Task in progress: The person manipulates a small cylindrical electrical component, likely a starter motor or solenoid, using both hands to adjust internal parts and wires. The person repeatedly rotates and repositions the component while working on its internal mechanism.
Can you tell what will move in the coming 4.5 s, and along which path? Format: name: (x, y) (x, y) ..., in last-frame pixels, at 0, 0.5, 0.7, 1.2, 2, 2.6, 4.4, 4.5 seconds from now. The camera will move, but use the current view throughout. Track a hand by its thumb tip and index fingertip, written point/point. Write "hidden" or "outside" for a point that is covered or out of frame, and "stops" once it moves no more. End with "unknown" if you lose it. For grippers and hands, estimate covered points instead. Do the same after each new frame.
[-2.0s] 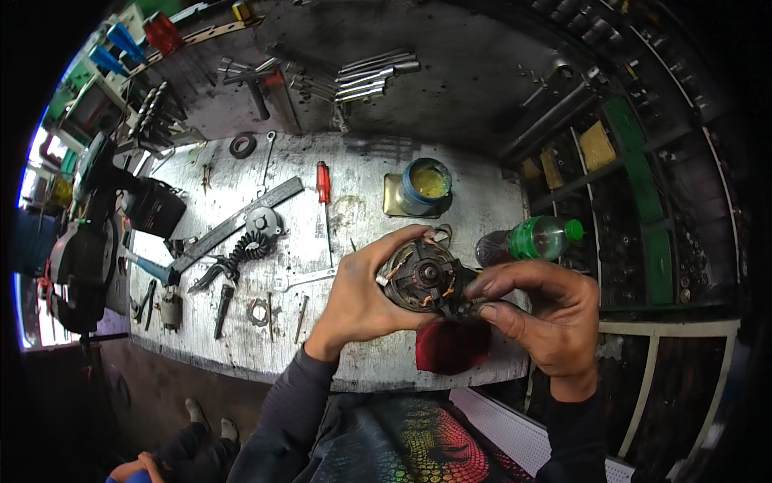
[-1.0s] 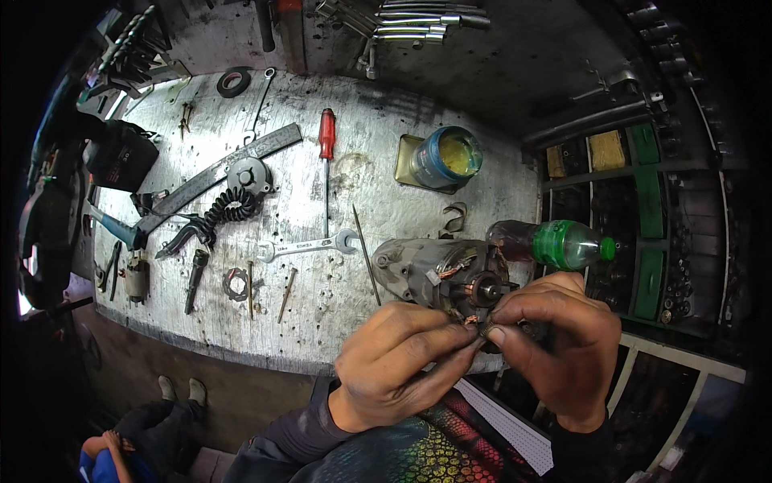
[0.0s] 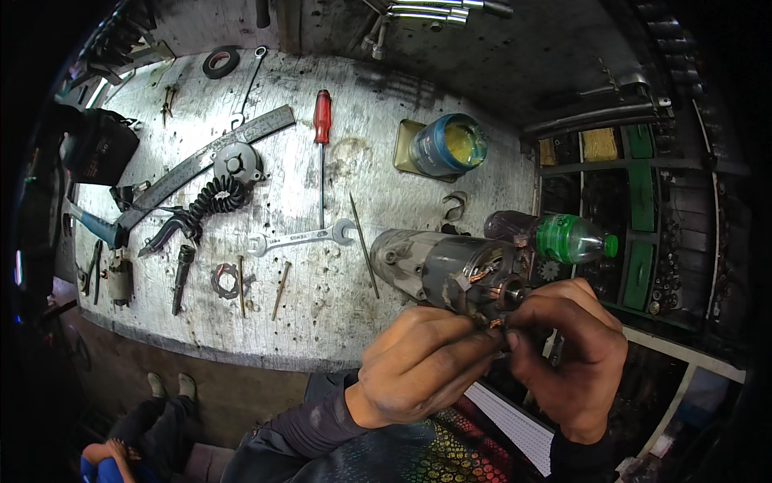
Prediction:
starter motor with exposed brush holder: (451, 269) (451, 271) (450, 270) (449, 269) (446, 268) (446, 267) (466, 282) (468, 283)
left hand: (483, 352)/(489, 334) (485, 351)/(492, 334) (485, 349)/(492, 333) (489, 353)/(493, 336) (490, 354)/(495, 336) (493, 352)/(498, 337) (500, 334)/(462, 280) (499, 328)/(461, 271)
right hand: (514, 337)/(520, 317) (514, 334)/(525, 317) (518, 338)/(532, 313) (514, 338)/(533, 316) (519, 336)/(533, 319) (518, 337)/(527, 323) (535, 343)/(518, 327) (533, 340)/(517, 327)

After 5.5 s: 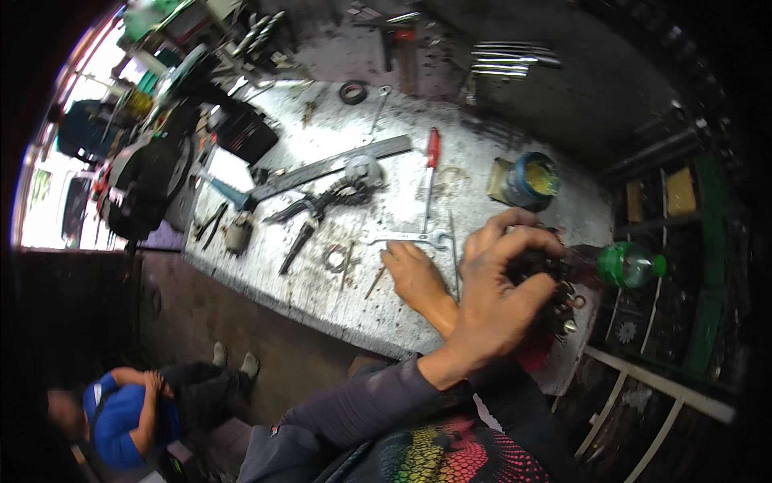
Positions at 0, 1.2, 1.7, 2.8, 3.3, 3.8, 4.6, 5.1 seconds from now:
starter motor with exposed brush holder: (531, 280) (536, 273) (533, 264) (529, 264) (531, 262) (543, 269) (519, 273) (504, 264)
long thin through bolt: (375, 283) (612, 373) (602, 291) (592, 301) (594, 301) (626, 315) hidden hidden
left hand: (541, 288)/(549, 253) (517, 304)/(532, 273) (526, 312)/(540, 274) (516, 313)/(536, 284) (521, 310)/(542, 266) (558, 302)/(554, 222) (547, 285)/(557, 281) (594, 287)/(582, 273)
right hand: (399, 272)/(387, 264) (599, 374)/(622, 348) (599, 305)/(601, 281) (574, 310)/(600, 287) (581, 310)/(606, 287) (617, 313)/(620, 306) (496, 332)/(498, 330) (392, 308)/(392, 297)

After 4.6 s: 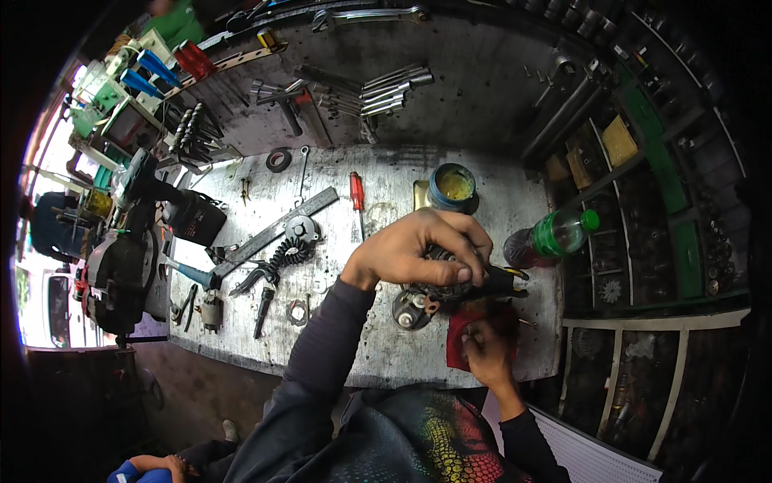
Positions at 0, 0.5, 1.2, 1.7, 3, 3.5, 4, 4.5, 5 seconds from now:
starter motor with exposed brush holder: (437, 280) (435, 275) (438, 276) (454, 288) (449, 266) (433, 264) (430, 264) (427, 263) (423, 266)
left hand: (465, 282)/(479, 275) (519, 268)/(509, 259) (525, 283)/(514, 235) (480, 301)/(481, 213) (452, 310)/(452, 265) (459, 310)/(456, 269) (463, 314)/(458, 272) stops
right hand: (465, 338)/(466, 336) (361, 344)/(357, 334) (334, 319)/(329, 315) (385, 366)/(377, 349) (472, 291)/(473, 277) (479, 299)/(486, 277) (480, 301)/(484, 283) (481, 299)/(476, 283) (485, 299)/(477, 285)

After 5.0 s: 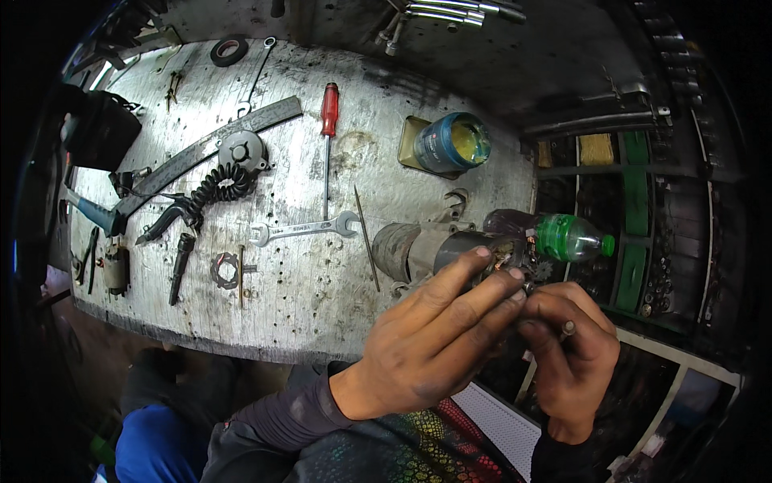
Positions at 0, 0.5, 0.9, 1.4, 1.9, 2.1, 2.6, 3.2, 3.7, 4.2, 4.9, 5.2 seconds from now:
starter motor with exposed brush holder: (449, 257) (438, 256) (441, 256) (471, 261) (493, 267) (494, 266) (497, 268) (502, 267) (498, 265) (485, 265) (497, 261) (495, 268)
long thin through bolt: (564, 332) (552, 354) (545, 372) (540, 366) (618, 348) (590, 339) (576, 331) (577, 330) (575, 320) (567, 321) (570, 312) (568, 323)
left hand: (496, 332)/(511, 293) (500, 330)/(516, 301) (501, 333)/(519, 301) (479, 332)/(506, 301) (455, 319)/(494, 301) (460, 311)/(499, 300) (467, 315)/(504, 299) (476, 315)/(506, 295) (472, 312)/(502, 293) (470, 323)/(492, 299) (467, 307)/(496, 282) (469, 310)/(503, 279)
right hand: (523, 321)/(525, 307) (529, 324)/(530, 313) (532, 337)/(525, 320) (521, 346)/(506, 316) (617, 353)/(562, 323) (557, 340)/(548, 327) (528, 326)/(536, 313) (531, 322)/(537, 308) (528, 316)/(533, 306) (528, 307)/(523, 300) (536, 302)/(532, 294) (527, 313)/(531, 305)

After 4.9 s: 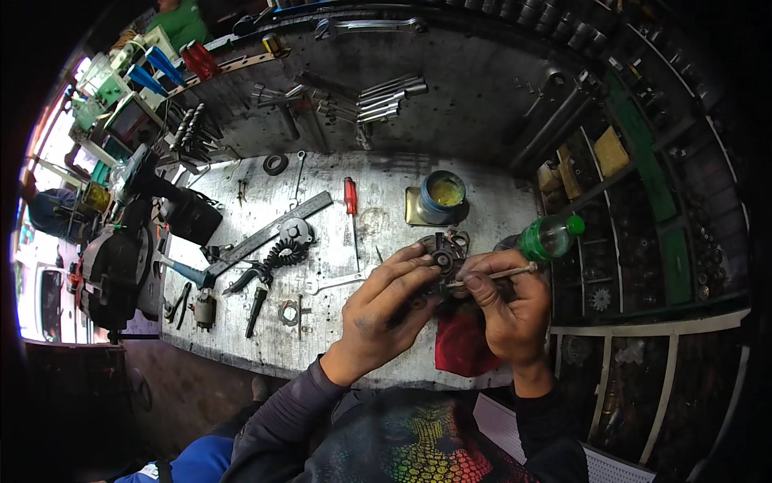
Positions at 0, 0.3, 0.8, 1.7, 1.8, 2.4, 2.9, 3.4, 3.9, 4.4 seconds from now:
starter motor with exposed brush holder: (440, 258) (439, 263) (435, 269) (432, 271) (433, 272) (429, 271) (430, 270) (429, 270) (432, 270) (436, 271)
long thin through bolt: (495, 275) (484, 279) (519, 279) (417, 332) (417, 332) hidden hidden hidden hidden hidden
left hand: (434, 301)/(436, 271) (435, 303)/(437, 266) (437, 299)/(405, 242) (411, 301)/(433, 235) (407, 301)/(418, 248) (423, 312)/(430, 293) (431, 312)/(432, 295) (437, 312)/(434, 292) stops
right hand: (469, 278)/(471, 275) (457, 285)/(464, 280) (496, 287)/(498, 280) (442, 340)/(457, 328) (430, 335)/(451, 322) (444, 303)/(456, 297) (457, 304)/(456, 288) (463, 305)/(457, 285) (475, 320)/(462, 296) (473, 326)/(461, 299)

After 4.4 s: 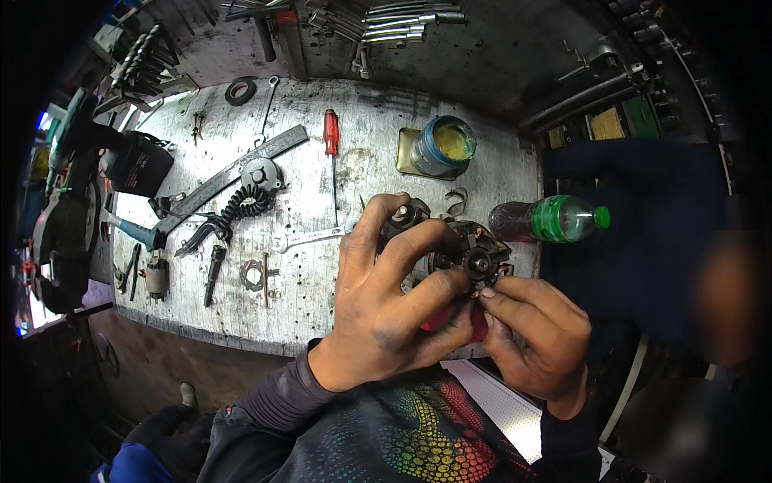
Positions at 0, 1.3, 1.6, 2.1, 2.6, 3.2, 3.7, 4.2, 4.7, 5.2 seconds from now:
starter motor with exposed brush holder: (456, 251) (449, 254) (449, 250) (444, 257) (439, 256) (443, 259) (447, 255) (450, 247) stops
left hand: (455, 305)/(456, 284) (440, 306)/(445, 292) (441, 313)/(449, 292) (441, 312)/(438, 295) (448, 329)/(439, 306) (443, 328)/(445, 308) (444, 327)/(449, 301) (445, 315)/(451, 295) (451, 317)/(454, 279) (446, 319)/(452, 280)
right hand: (494, 321)/(487, 292) (483, 318)/(483, 298) (485, 311)/(487, 286) (473, 328)/(476, 302) (467, 330)/(476, 302) (477, 330)/(481, 305) (475, 332)/(482, 303) (483, 314)/(485, 286) stops

